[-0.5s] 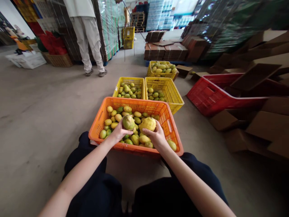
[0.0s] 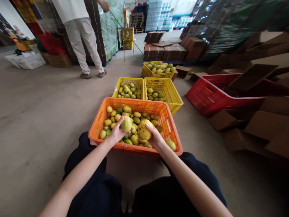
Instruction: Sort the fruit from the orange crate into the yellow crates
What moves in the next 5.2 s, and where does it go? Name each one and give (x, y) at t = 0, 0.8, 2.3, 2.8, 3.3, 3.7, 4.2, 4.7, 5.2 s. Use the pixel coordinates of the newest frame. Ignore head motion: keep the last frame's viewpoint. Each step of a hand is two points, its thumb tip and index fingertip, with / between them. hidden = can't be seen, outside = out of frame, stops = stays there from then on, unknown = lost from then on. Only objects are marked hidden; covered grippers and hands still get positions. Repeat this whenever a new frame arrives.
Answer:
large spotted yellow lemon: (145, 130) (144, 130) (153, 128) hidden hidden hidden hidden hidden hidden
left hand: (125, 115)/(128, 118) (125, 116)/(129, 122) (119, 144)/(116, 141) (113, 138)/(112, 135) (111, 139)/(111, 135) (120, 139)/(119, 140) (138, 118)/(141, 115) unknown
right hand: (145, 124)/(144, 122) (146, 119)/(143, 122) (158, 121)/(155, 122) unknown

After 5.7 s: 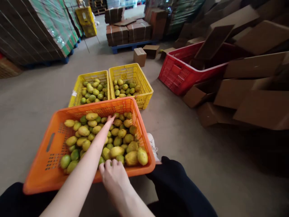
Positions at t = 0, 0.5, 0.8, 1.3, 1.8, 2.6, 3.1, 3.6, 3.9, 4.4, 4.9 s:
large pale yellow-green lemon: (97, 166) (102, 167) (105, 167) (87, 151) (65, 159) (62, 154) (65, 157) (76, 161) (67, 179) (75, 165) hidden
small bumpy green lemon: (116, 115) (112, 116) (80, 130) hidden hidden hidden outside hidden hidden outside outside
right hand: (106, 170)/(103, 166) (109, 173)/(106, 168) (111, 180)/(104, 170) (87, 156)/(78, 143) (73, 160)/(53, 152) (58, 161)/(72, 143) (53, 166)/(68, 149) (79, 137)/(68, 152) (62, 158)/(61, 171) (73, 144)/(68, 154) (73, 148)/(75, 138)

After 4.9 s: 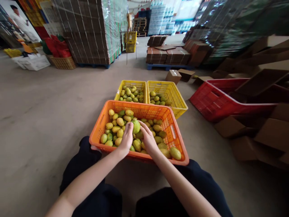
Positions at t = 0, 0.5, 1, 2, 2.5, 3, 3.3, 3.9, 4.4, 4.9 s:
large pale yellow-green lemon: hidden hidden hidden (125, 125) (117, 121) (102, 117) (104, 117) (126, 138) hidden hidden
small bumpy green lemon: (135, 127) (142, 128) (143, 133) (146, 132) (143, 138) (139, 95) hidden hidden hidden hidden
right hand: (140, 125)/(137, 121) (139, 128)/(136, 124) (141, 131)/(138, 131) (149, 124)/(144, 126) (142, 131)/(140, 132) (146, 87)/(140, 90) (141, 96)/(140, 99) (139, 152)/(139, 151) (144, 159)/(143, 153) (142, 159)/(142, 153)

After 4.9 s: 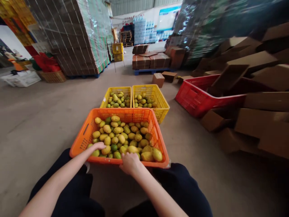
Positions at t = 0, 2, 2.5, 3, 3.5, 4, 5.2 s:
large yellow lemon: hidden (146, 137) (143, 136) (141, 135) (138, 134) (118, 136) (118, 137)
small yellow lemon with green tip: hidden hidden hidden hidden (120, 116) (106, 133) (101, 139)
right hand: (121, 165)/(123, 158) (146, 126)/(145, 129) unknown

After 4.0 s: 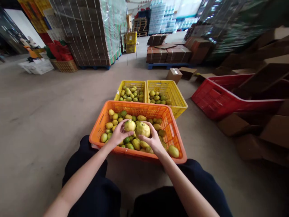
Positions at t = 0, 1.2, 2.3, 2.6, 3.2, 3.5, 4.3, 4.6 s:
small yellow lemon with green tip: (130, 126) (124, 131) (125, 133) (125, 133) (126, 137) (134, 156) (126, 131) (127, 132)
left hand: (135, 132)/(130, 121) (124, 122)/(126, 125) (126, 123)/(128, 126) (127, 125)/(129, 127) (125, 129)/(128, 131) (137, 143)/(138, 147) (133, 136)/(128, 127) (133, 137)/(129, 129)
right hand: (137, 136)/(141, 124) (134, 134)/(139, 126) (131, 135)/(137, 128) (132, 135)/(137, 128) (133, 133)/(138, 128) (140, 127)/(141, 127) (135, 135)/(139, 126) (133, 138)/(139, 126)

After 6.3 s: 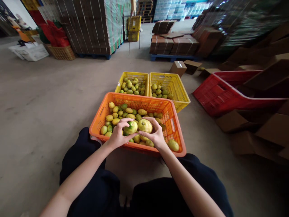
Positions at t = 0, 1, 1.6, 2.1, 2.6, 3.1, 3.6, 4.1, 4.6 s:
left hand: (137, 135)/(129, 127) (130, 120)/(129, 121) (125, 120)/(128, 123) (126, 121)/(129, 123) (125, 121)/(128, 122) (125, 120)/(128, 122) (124, 120)/(126, 121) (124, 120)/(127, 121) (127, 119)/(127, 121)
right hand: (138, 133)/(143, 120) (143, 123)/(142, 122) (148, 122)/(142, 124) unknown

